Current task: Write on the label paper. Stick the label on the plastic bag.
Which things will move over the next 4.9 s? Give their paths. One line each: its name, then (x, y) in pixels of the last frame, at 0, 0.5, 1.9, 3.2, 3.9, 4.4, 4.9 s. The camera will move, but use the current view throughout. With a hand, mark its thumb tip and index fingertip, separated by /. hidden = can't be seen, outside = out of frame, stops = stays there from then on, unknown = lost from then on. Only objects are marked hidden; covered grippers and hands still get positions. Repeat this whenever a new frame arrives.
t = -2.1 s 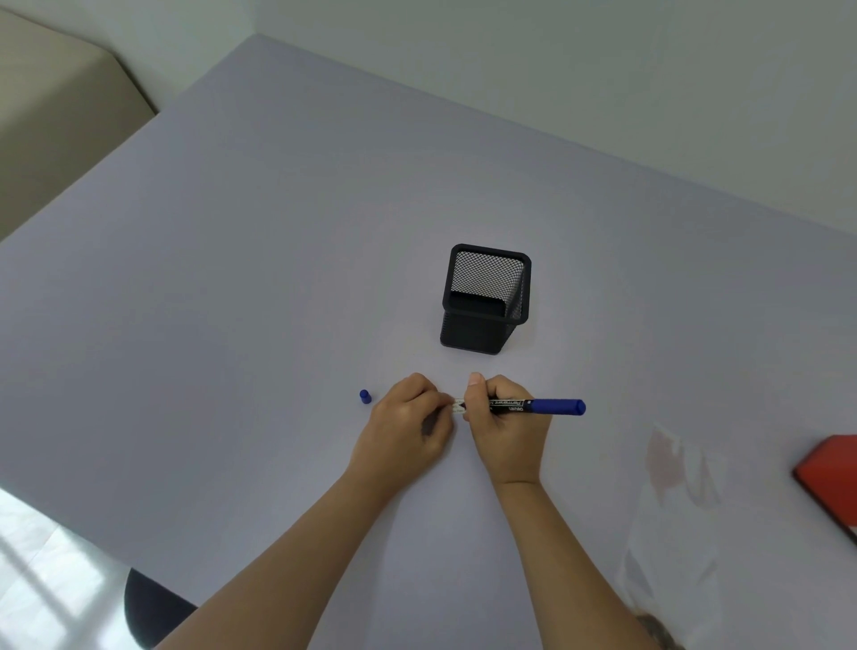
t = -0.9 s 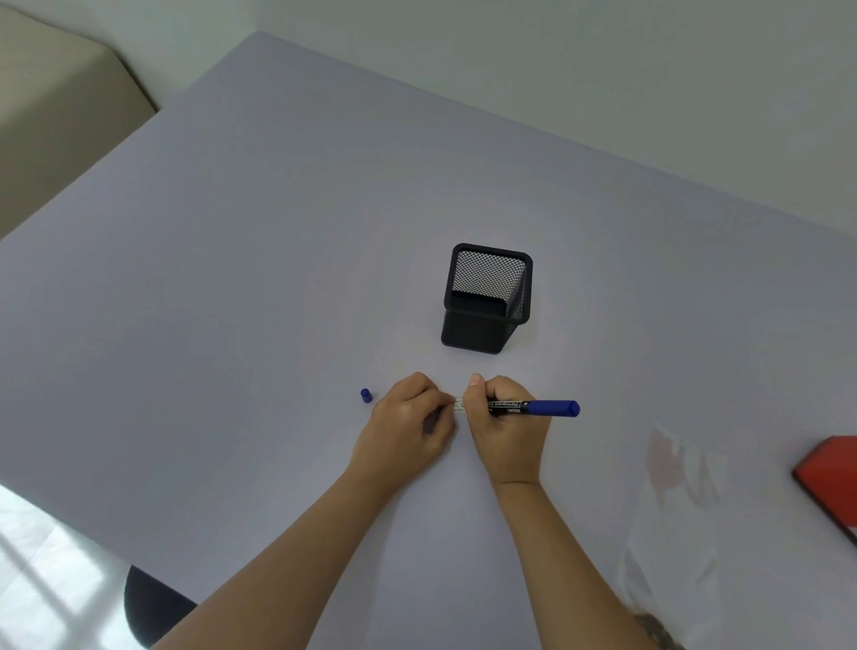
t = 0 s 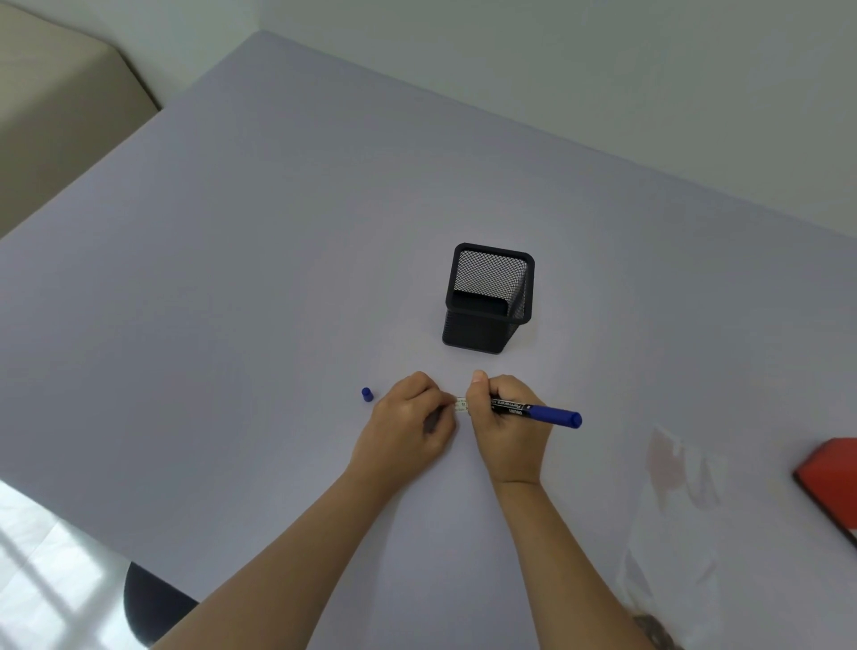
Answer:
blue and black marker pen: (522, 409) (521, 408) (577, 398) (653, 486) (616, 509) (590, 287) (496, 296)
small blue pen cap: (367, 394) (367, 394) (367, 394) (490, 470) (491, 498) (500, 311) hidden
left hand: (444, 401)/(448, 403) (444, 402)/(449, 404) (450, 403)/(447, 401) (465, 466)/(493, 461) (469, 479)/(503, 495) (435, 333)/(441, 279) (440, 353)/(452, 282)
right hand: (480, 373)/(481, 411) (481, 374)/(484, 413) (563, 373)/(543, 379) (626, 441)/(610, 479) (569, 454)/(566, 520) (634, 236)/(643, 243) (506, 266)/(517, 260)

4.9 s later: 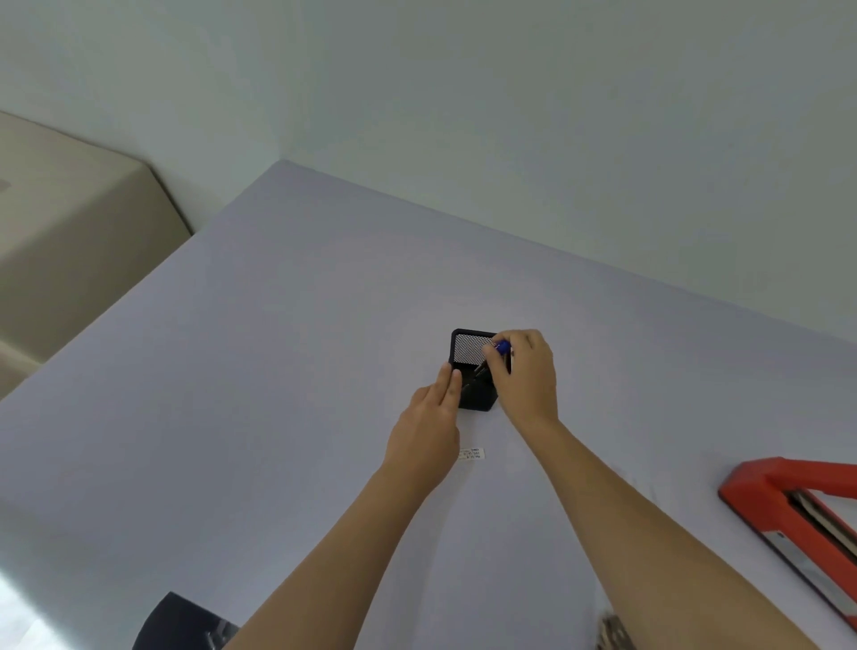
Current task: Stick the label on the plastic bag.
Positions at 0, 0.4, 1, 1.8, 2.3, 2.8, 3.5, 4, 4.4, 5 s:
small white printed label: (470, 453) (470, 453) (467, 458) (469, 464) (610, 533) outside outside outside outside outside
left hand: (446, 412)/(452, 358) (419, 434)/(422, 413) (454, 464)/(450, 456) (458, 460)/(455, 461) (575, 535)/(567, 477) outside outside outside outside outside
right hand: (489, 344)/(497, 339) (524, 416)/(523, 401) (475, 459)/(477, 444) (478, 464)/(479, 462) (615, 540)/(613, 531) outside outside outside outside outside

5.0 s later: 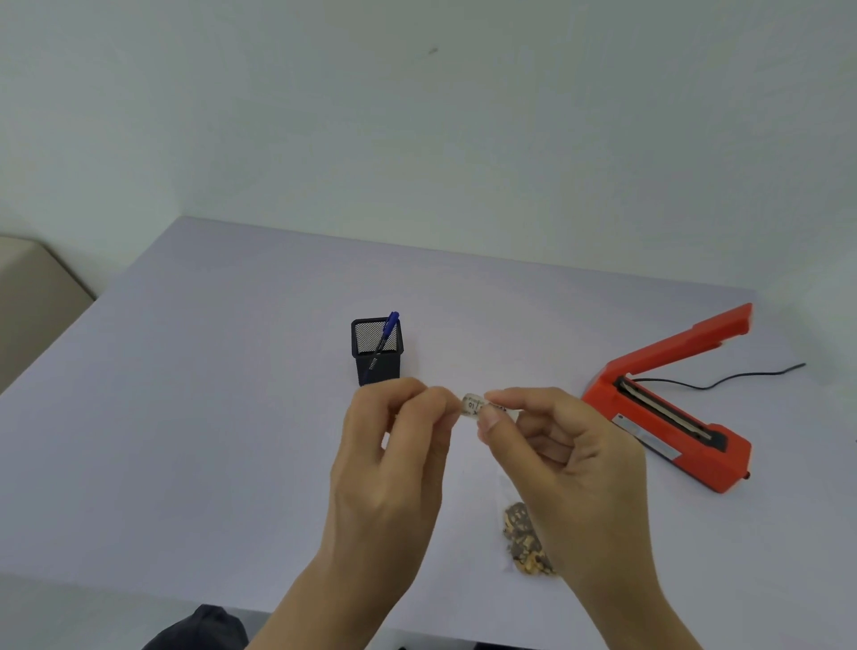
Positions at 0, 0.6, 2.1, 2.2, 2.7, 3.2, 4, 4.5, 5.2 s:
small white printed label: (482, 407) (488, 415) (496, 438) (499, 432) (484, 435) (476, 446) (382, 416) (327, 457) (467, 434)
white label backing paper: hidden hidden hidden hidden (470, 421) (477, 426) (443, 415) (374, 433) (371, 429)
left hand: (440, 401)/(441, 391) (453, 413)/(461, 406) (472, 437)/(483, 449) (469, 437)/(482, 443) (448, 423)/(458, 429) (448, 419)/(453, 429) (354, 414)/(362, 416) (302, 461)/(309, 461) (451, 438)/(457, 439)
right hand: (485, 418)/(481, 405) (480, 421)/(484, 412) (500, 450)/(493, 415) (503, 444)/(498, 414) (490, 458)/(481, 426) (497, 468)/(479, 437) (446, 423)/(450, 421) (382, 426)/(376, 424) (545, 445)/(544, 430)

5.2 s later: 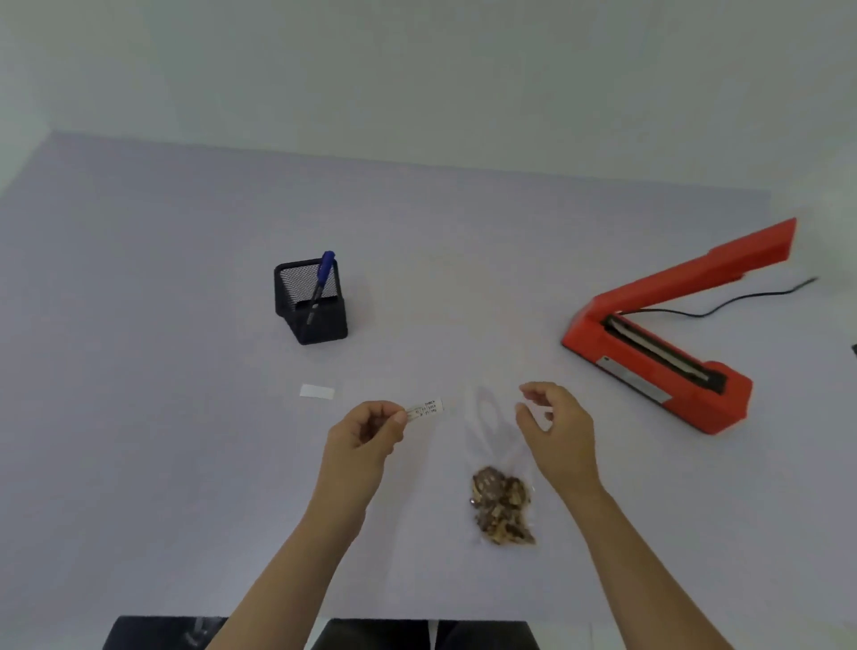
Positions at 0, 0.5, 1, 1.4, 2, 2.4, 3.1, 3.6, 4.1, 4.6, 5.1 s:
small white printed label: (422, 410) (509, 393) (502, 391) (500, 395) (498, 394) (500, 395) (495, 395) (499, 395) (500, 395) (482, 278) (468, 208)
clear plastic bag of brown pieces: (497, 456) (497, 456) (497, 456) (497, 456) (497, 456) (497, 456) (497, 456) (497, 456) (502, 455) (481, 335) (468, 245)
left hand: (401, 416)/(409, 416) (490, 390)/(492, 393) (485, 385)/(485, 389) (484, 389)/(485, 391) (494, 394)/(483, 379) (500, 410)/(489, 393) (492, 419)/(486, 396) (494, 408)/(484, 376) (475, 425)/(466, 420) (452, 310)/(454, 308) (446, 219)/(446, 220)
right hand: (520, 406)/(519, 389) (509, 419)/(513, 393) (510, 421)/(517, 390) (511, 419)/(513, 394) (512, 420)/(510, 401) (512, 418)/(509, 395) (512, 420)/(506, 389) (510, 420)/(517, 386) (507, 472)/(532, 449) (472, 372)/(508, 332) (465, 253)/(496, 234)

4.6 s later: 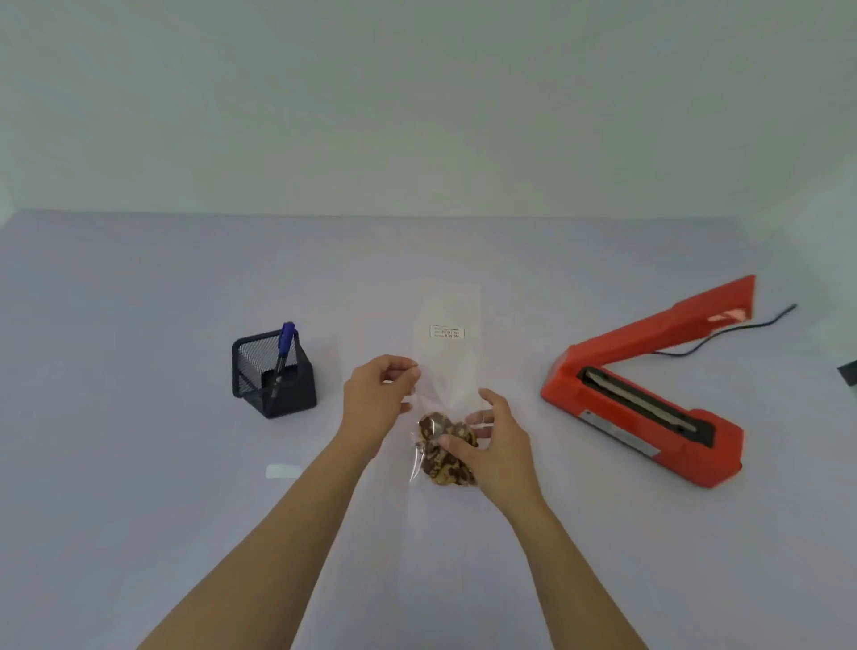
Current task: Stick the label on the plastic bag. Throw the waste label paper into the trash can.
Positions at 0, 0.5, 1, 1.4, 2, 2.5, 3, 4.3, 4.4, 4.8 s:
blue and black marker pen: (280, 360) (280, 360) (280, 360) (280, 360) (306, 323) (371, 208) stops
small white printed label: (446, 331) (434, 253) (433, 250) stops
white label backing paper: (283, 470) (283, 470) (283, 470) (283, 470) (283, 470) (283, 470) (283, 470) (269, 458) (233, 515) outside
clear plastic bag of brown pieces: (447, 393) (437, 292) (435, 290) (431, 279) stops
black mesh pen holder: (274, 374) (274, 374) (274, 374) (274, 374) (303, 337) (364, 229) (362, 222) stops
left hand: (414, 370)/(417, 367) (411, 269)/(412, 269) (408, 260)/(407, 261) (374, 243)/(366, 230) (324, 320)/(258, 306) (384, 213)/(343, 204) (365, 215)/(327, 200) (270, 469)/(269, 462) (260, 500)/(256, 494) outside
right hand: (438, 437)/(475, 388) (431, 303)/(463, 279) (430, 293)/(460, 274) (427, 305)/(445, 278) (389, 371)/(405, 340) (395, 374)/(409, 343) (397, 369)/(411, 340) (360, 412)/(386, 375) (338, 457)/(368, 415) outside

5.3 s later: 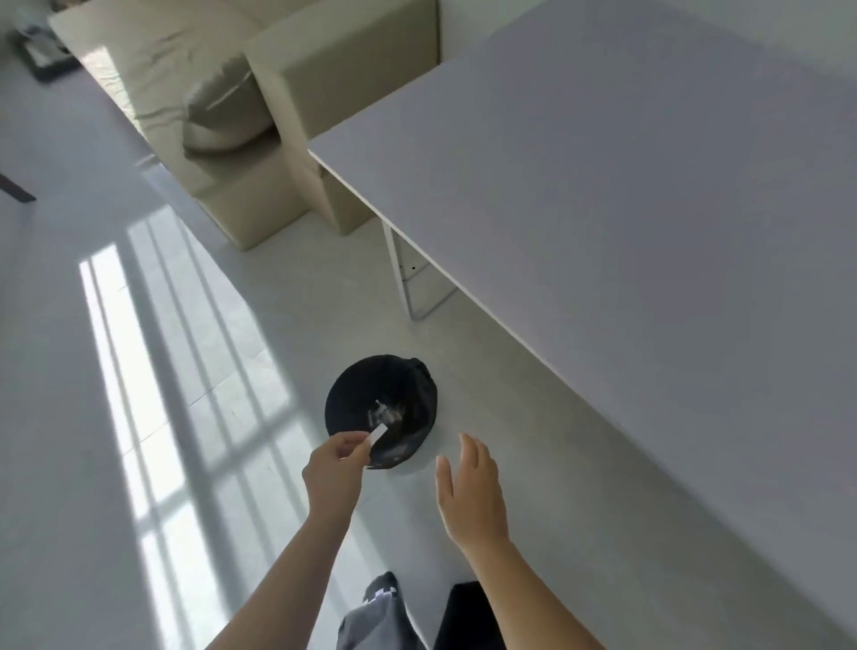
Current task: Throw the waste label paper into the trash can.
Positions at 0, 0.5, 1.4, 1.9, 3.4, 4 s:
left hand: (369, 440)/(374, 434) (354, 425)/(361, 422) (328, 409)/(339, 419) (545, 264)/(533, 311) outside outside
right hand: (442, 450)/(462, 426) (412, 426)/(435, 421) (400, 399)/(413, 398) (743, 292)/(730, 292) outside outside

